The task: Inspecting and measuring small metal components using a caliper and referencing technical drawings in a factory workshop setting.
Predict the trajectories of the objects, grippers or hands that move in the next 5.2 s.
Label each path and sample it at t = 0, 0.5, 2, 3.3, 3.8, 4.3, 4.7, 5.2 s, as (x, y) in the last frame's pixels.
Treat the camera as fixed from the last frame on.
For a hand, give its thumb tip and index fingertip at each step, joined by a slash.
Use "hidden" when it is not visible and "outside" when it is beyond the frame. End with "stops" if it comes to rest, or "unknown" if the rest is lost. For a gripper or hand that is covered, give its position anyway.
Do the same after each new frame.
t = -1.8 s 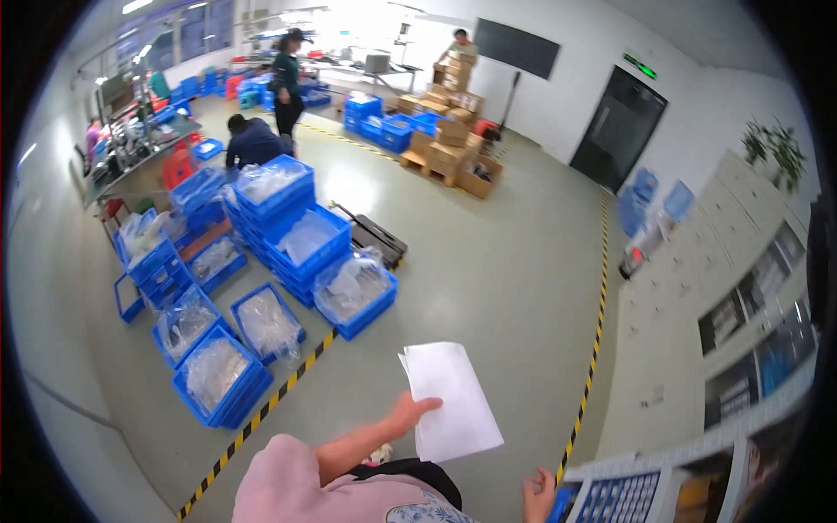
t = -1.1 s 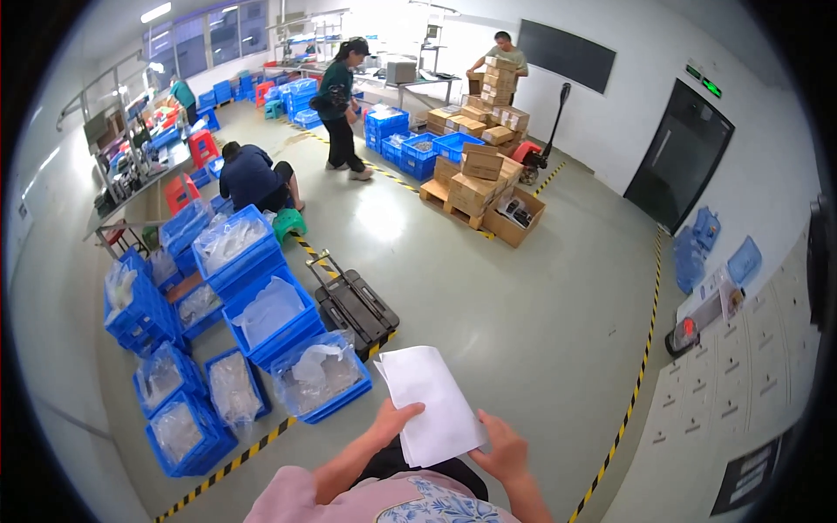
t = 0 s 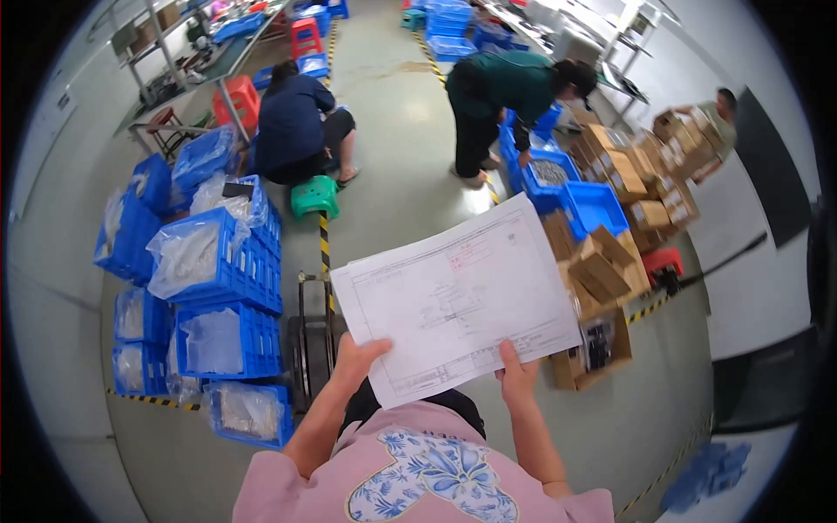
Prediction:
white technical drawing with red stamp: (454, 301) (442, 183) (420, 26) outside outside (258, 17) stops
small metal components: hidden hidden hidden outside (291, 5) (277, 5) (269, 17) (265, 20)
left hand: (388, 343)/(386, 327) (393, 197)/(391, 198) (356, 42)/(358, 43) outside (289, 4)/(285, 5) (276, 4)/(271, 6) (267, 16)/(265, 18) (262, 21)/(260, 22)
right hand: (500, 344)/(501, 331) (472, 210)/(477, 204) (433, 30)/(435, 30) outside outside (272, 11)/(273, 13) (271, 14)/(269, 14) (264, 19)/(263, 18)

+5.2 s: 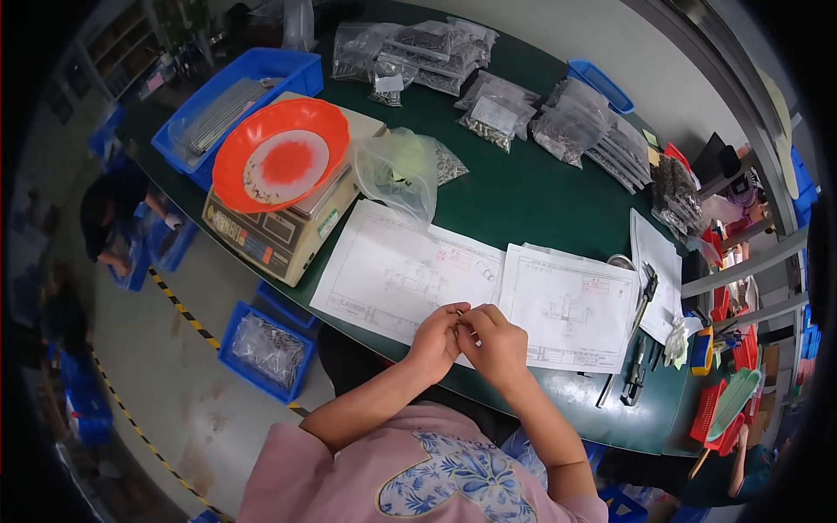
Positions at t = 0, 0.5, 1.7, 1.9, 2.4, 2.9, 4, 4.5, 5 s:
white technical drawing with red stamp: (568, 310) (568, 310) (568, 310) (568, 310) (553, 309) (610, 334) (493, 311) (489, 321) (489, 321)
creased technical drawing sheet: hidden hidden hidden hidden hidden (532, 299) (578, 320) (664, 314) (645, 295)
small metal components: (458, 329) (426, 327) hidden hidden hidden hidden hidden (507, 314) (498, 305)
left hand: (457, 313)/(467, 305) (422, 306)/(445, 304) (351, 263)/(363, 254) (371, 279)/(385, 270) (471, 287)/(485, 293) (391, 265)/(406, 269) (472, 308)/(485, 309) (492, 312)/(508, 304) (572, 248)/(578, 251)
right hand: (465, 328)/(468, 320) (437, 321)/(443, 310) (435, 242)/(465, 206) (515, 272)/(535, 251) (610, 347)/(621, 346) (649, 388)/(648, 380) (620, 352)/(627, 352) (694, 369)/(694, 364) (687, 372)/(689, 364)

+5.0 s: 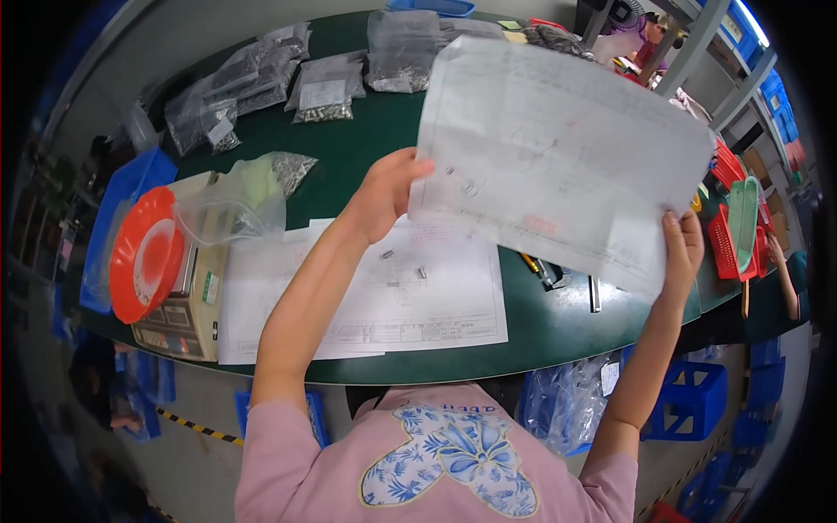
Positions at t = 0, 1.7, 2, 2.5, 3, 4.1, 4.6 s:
creased technical drawing sheet: (556, 157) (458, 170) (459, 162) (482, 174) (475, 243) (409, 259) (381, 276)
left hand: (426, 162)/(446, 161) (332, 201)/(363, 122) (407, 194)/(396, 144) (432, 201)/(421, 144) (469, 228)/(462, 232) (361, 270)/(364, 228) (353, 242)/(349, 250)
right hand: (670, 212)/(668, 202) (510, 209)/(502, 172) (504, 220)/(511, 217) (553, 234)/(568, 233) (550, 240)/(572, 229) (441, 228)/(438, 233) (390, 226)/(394, 222)

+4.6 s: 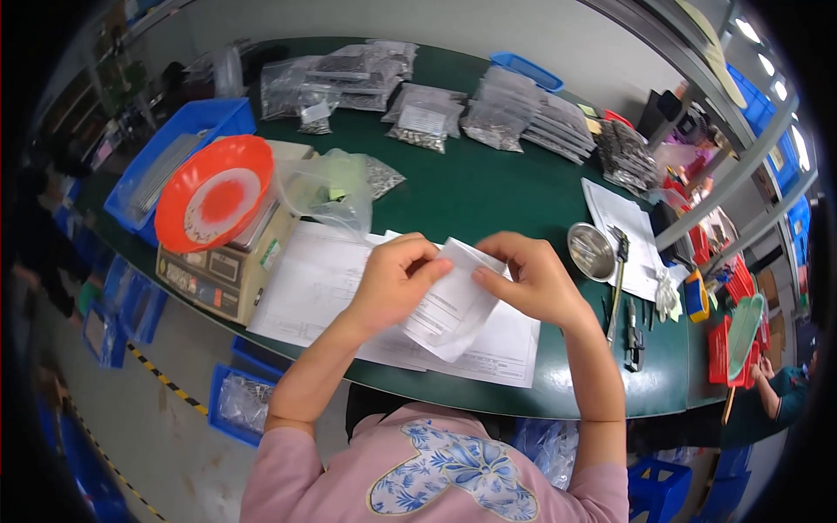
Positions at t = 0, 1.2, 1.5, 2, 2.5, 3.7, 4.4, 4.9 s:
creased technical drawing sheet: (452, 299) (352, 215) (346, 211) hidden hidden (373, 165) (383, 167) (390, 169)
clear zip bag with metal parts and green note: (337, 187) (356, 185) (359, 183) (366, 181) (377, 174) (378, 153) (393, 172) (385, 162)
left hand: (447, 262)/(438, 268) (348, 225)/(351, 231) (354, 218)/(356, 228) (370, 203)/(370, 213) (362, 214)/(353, 203) (330, 126)/(328, 116) (418, 153)/(415, 148) (371, 131)/(371, 128)
right hand: (490, 260)/(486, 257) (379, 214)/(369, 204) (373, 225)/(363, 212) (386, 194)/(389, 188) (402, 201)/(414, 186) (451, 137)/(454, 133) (437, 157)/(448, 154) (450, 131)/(458, 130)

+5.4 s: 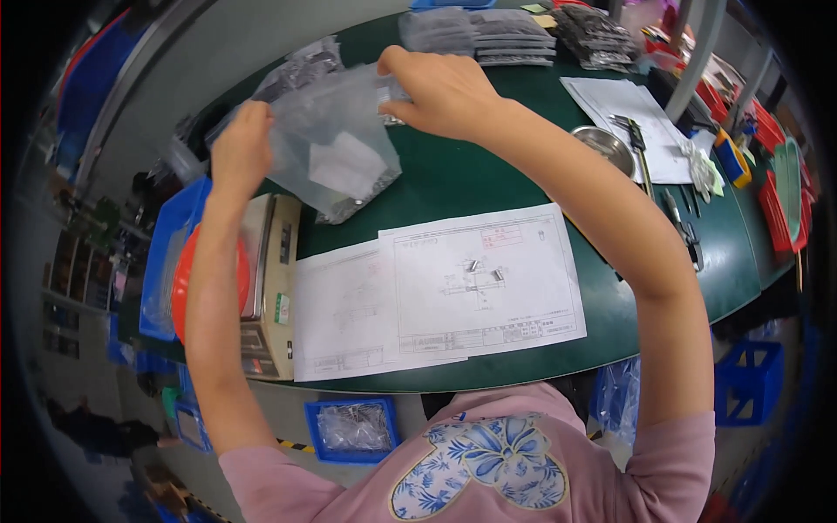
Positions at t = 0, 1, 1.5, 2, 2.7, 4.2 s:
creased technical drawing sheet: (345, 166) (310, 126) hidden hidden hidden hidden
small metal components: (485, 271) (485, 271) (485, 271) (485, 271) (485, 271) (473, 200)
clear zip bag with metal parts and green note: (333, 144) (281, 125) stops
yellow pencil: (575, 227) (575, 227) (575, 227) (575, 227) (562, 209) (522, 260)
left hand: (268, 121)/(266, 116) (444, 196)/(452, 188) (471, 268)/(473, 261) (454, 276)/(459, 268) (408, 295)/(411, 293) (472, 193)/(477, 197)
right hand: (397, 98)/(397, 79) (569, 257)/(559, 237) (668, 268)/(669, 261) (685, 226)/(683, 221) (579, 234)/(582, 229) (497, 263)/(505, 264)

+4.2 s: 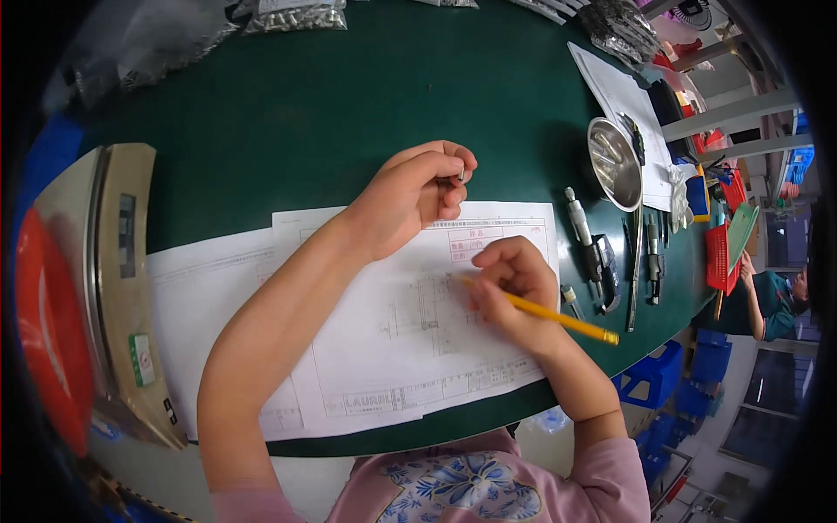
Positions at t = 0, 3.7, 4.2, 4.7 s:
yellow pencil: (543, 311) (530, 329) stops
right hand: (475, 280)/(486, 281) (480, 318)/(506, 322) stops

